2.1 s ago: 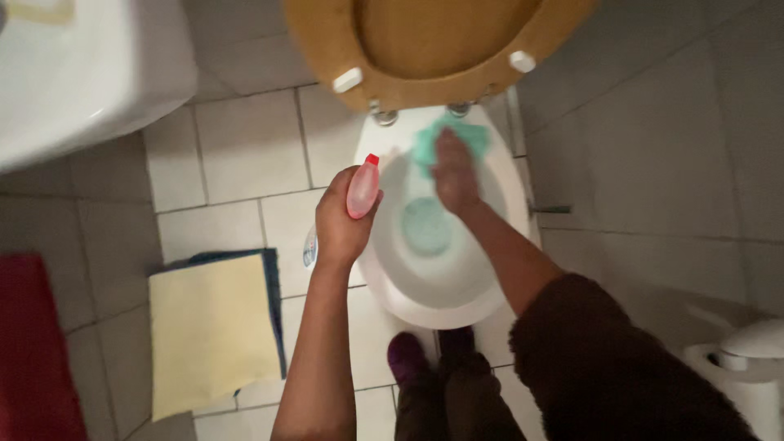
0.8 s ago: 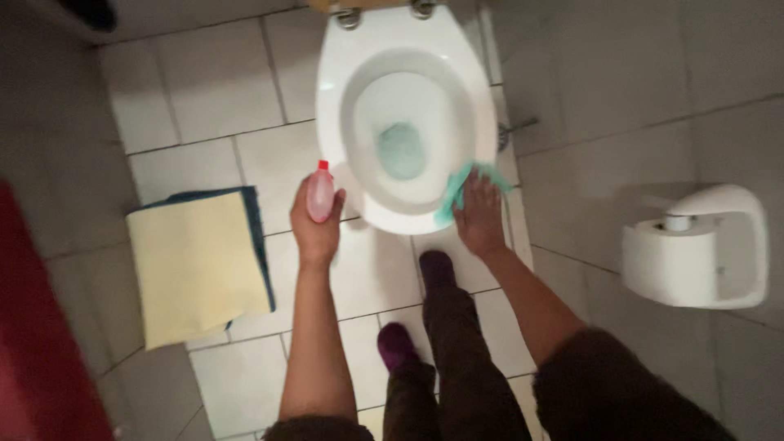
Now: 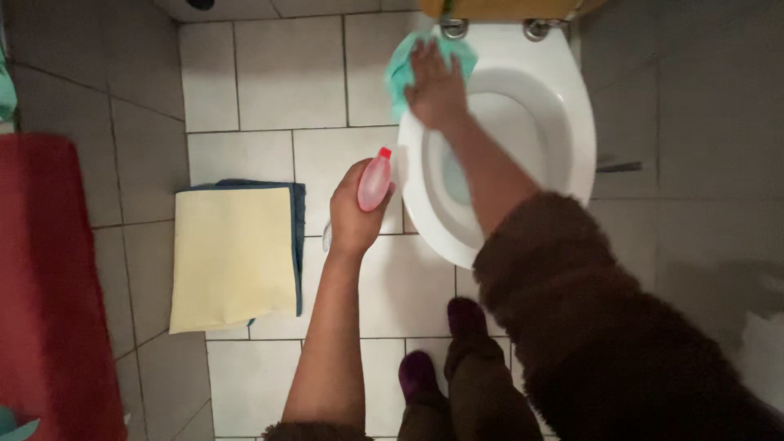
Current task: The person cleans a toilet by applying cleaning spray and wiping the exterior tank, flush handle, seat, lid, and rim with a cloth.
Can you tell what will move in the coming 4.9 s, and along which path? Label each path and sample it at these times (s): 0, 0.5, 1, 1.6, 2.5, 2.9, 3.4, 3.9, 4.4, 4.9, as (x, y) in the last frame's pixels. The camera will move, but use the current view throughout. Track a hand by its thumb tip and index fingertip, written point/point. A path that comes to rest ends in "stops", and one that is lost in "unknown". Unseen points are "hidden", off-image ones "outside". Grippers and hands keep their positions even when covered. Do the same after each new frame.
spray bottle with red nozzle: (371, 189) (378, 194) (402, 190) (397, 188) (391, 193) (398, 199) (407, 192) (417, 194) (394, 187) (401, 175)
crumpled green cleaning cloth: (423, 67) (411, 164) (486, 189) (539, 167) (436, 142) (470, 191) (462, 170) (505, 72) (503, 84) (485, 113)
left hand: (391, 185)/(377, 161) (399, 193)/(385, 171) (423, 190)/(407, 167) (417, 185)/(399, 163) (411, 186)/(395, 166) (420, 196)/(403, 171) (425, 195)/(412, 168) (436, 196)/(421, 169) (416, 187)/(400, 161) (421, 183)/(409, 148)
right hand: (405, 93)/(414, 54) (383, 200)/(381, 191) (497, 212)/(473, 194) (528, 179)/(558, 157) (418, 167)/(429, 134) (466, 217)/(454, 190) (464, 195)/(449, 165) (482, 112)/(484, 80) (516, 144)/(516, 117) (498, 184)/(500, 163)

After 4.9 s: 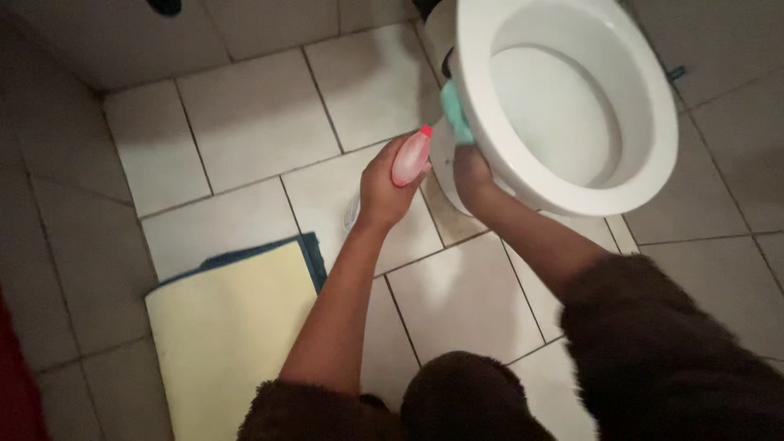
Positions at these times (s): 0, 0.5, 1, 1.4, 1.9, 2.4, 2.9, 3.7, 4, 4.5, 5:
spray bottle with red nozzle: (408, 163) (417, 161) (398, 151) (403, 187) (405, 180) (404, 197) (396, 202) (399, 223) (404, 277) (417, 394) (368, 423)
crumpled green cleaning cloth: (456, 110) (471, 123) (467, 87) (491, 173) (473, 117) (478, 187) (467, 149) (479, 226) (484, 262) (447, 312) (408, 330)
left hand: (428, 168)/(414, 136) (432, 168)/(421, 142) (418, 159)/(405, 134) (421, 187)/(406, 165) (422, 184)/(410, 163) (419, 199)/(407, 178) (415, 205)/(403, 183) (416, 228)/(404, 205) (425, 285)/(412, 254) (437, 410)/(429, 371) (397, 430)/(382, 394)
right hand: (475, 176)/(475, 156) (478, 173)/(472, 137) (489, 125)/(476, 97) (478, 185)/(471, 162) (463, 159)/(473, 139) (467, 214)/(473, 190) (454, 180)/(455, 156) (482, 220)/(483, 198) (492, 263)/(488, 250) (475, 313)/(462, 296) (431, 324)/(419, 307)

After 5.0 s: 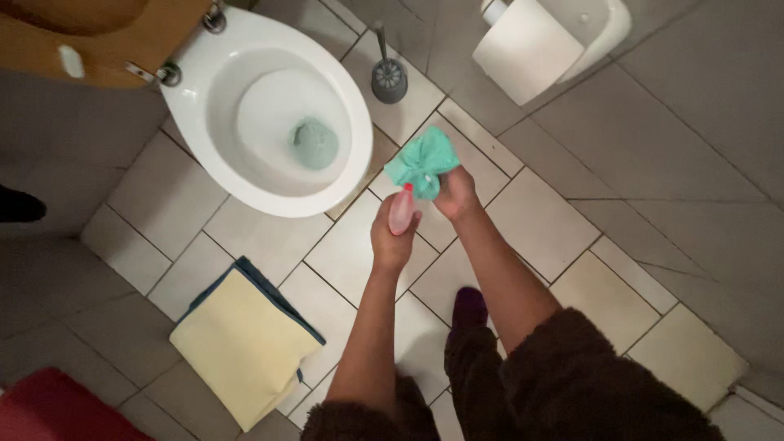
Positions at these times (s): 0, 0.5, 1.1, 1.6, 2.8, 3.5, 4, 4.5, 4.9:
spray bottle with red nozzle: (401, 214) (340, 241) (304, 225) (320, 200) (327, 244) (300, 262) (318, 265) (368, 285) (416, 298)
crumpled green cleaning cloth: (423, 162) (334, 104) (329, 142) (348, 132) (317, 113) (289, 160) (281, 219) (410, 197) (427, 154)
left hand: (420, 214)/(405, 196) (352, 224)/(334, 208) (321, 209)/(301, 192) (337, 188)/(301, 159) (341, 241)/(325, 207) (311, 255)/(287, 225) (329, 259)/(304, 229) (383, 273)/(354, 235) (412, 266)/(400, 218)
right hand: (437, 152)/(427, 143) (326, 120)/(311, 117) (329, 133)/(349, 118) (362, 114)/(362, 101) (326, 116)/(298, 110) (277, 185)/(274, 172) (306, 207)/(307, 199) (413, 197)/(406, 176) (451, 141)/(419, 128)

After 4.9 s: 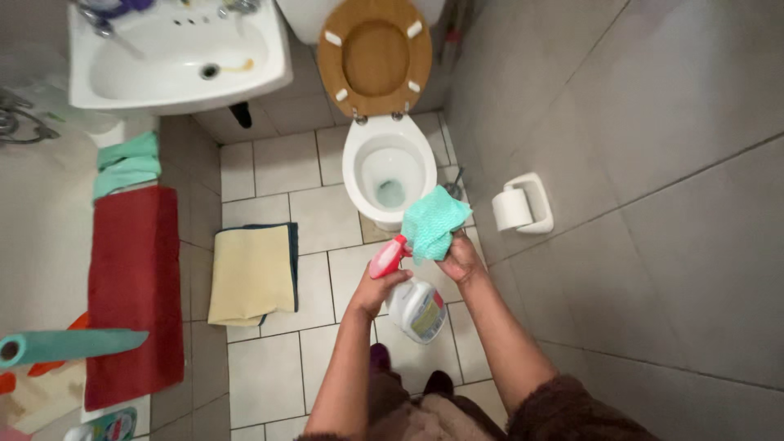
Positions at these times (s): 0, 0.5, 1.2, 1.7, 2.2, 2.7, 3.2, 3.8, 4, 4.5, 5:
spray bottle with red nozzle: (409, 296) (392, 219) (391, 155) (372, 155) (361, 153) (370, 113) (360, 136) (355, 185) (355, 190) (363, 174) (322, 208)
crumpled green cleaning cloth: (434, 222) (425, 165) (415, 112) (351, 104) (362, 114) (368, 81) (353, 110) (350, 164) (349, 169) (356, 154) (313, 189)
wooden toilet seat and lid: (375, 58) (375, 58) (375, 58) (375, 58) (375, 58) (416, 26) (415, 88) (424, 121) (428, 124) (444, 137) (444, 137)
left hand: (411, 275)/(410, 249) (401, 204)/(400, 178) (388, 135)/(386, 106) (371, 134)/(365, 120) (368, 130)/(359, 118) (378, 94)/(367, 84) (369, 118)/(357, 109) (367, 171)/(354, 164) (366, 175)/(353, 168) (373, 163)/(358, 154) (330, 196)/(312, 191)
right hand: (448, 217)/(432, 207) (450, 159)/(431, 151) (432, 114)/(422, 89) (380, 123)/(363, 114) (414, 48)/(414, 32) (414, 20)/(412, 20) (413, 123)/(400, 120) (410, 196)/(402, 191) (412, 198)/(407, 194) (403, 192)/(397, 185) (353, 190)/(347, 169)

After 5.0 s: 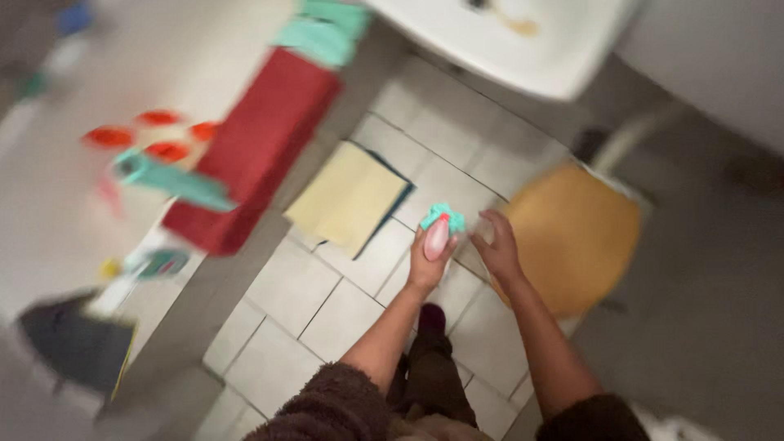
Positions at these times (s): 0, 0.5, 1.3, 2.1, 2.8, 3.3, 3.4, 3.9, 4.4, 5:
spray bottle with red nozzle: (437, 243) (230, 301) (135, 340) (91, 342) (64, 352) (98, 331) (105, 324) (121, 291) (110, 329) outside
crumpled green cleaning cloth: (443, 219) (209, 275) (104, 332) (43, 326) (8, 331) (44, 312) (59, 302) (85, 272) (73, 313) outside
Duck toilet cleaner bottle with yellow cap: (153, 263) (153, 263) (171, 246) (57, 305) (51, 316) (80, 295) (99, 281) (180, 212) (161, 215) outside
roll of green wipes: (172, 180) (172, 180) (172, 180) (172, 180) (172, 180) (172, 180) (172, 180) (164, 170) (156, 187) outside
left hand: (453, 240)/(441, 219) (226, 281)/(209, 275) (126, 326)/(105, 332) (85, 318)/(58, 316) (64, 324)/(29, 318) (89, 306)/(68, 303) (87, 302)/(72, 302) (105, 269)/(91, 271) (93, 308)/(73, 314) outside
right hand: (469, 235)/(479, 214) (256, 254)/(253, 232) (189, 247)/(175, 231) (57, 286)/(53, 273) (32, 290)/(42, 279) (80, 289)/(70, 265) (95, 272)/(89, 251) (173, 212)/(161, 187) (163, 218)/(146, 201) outside

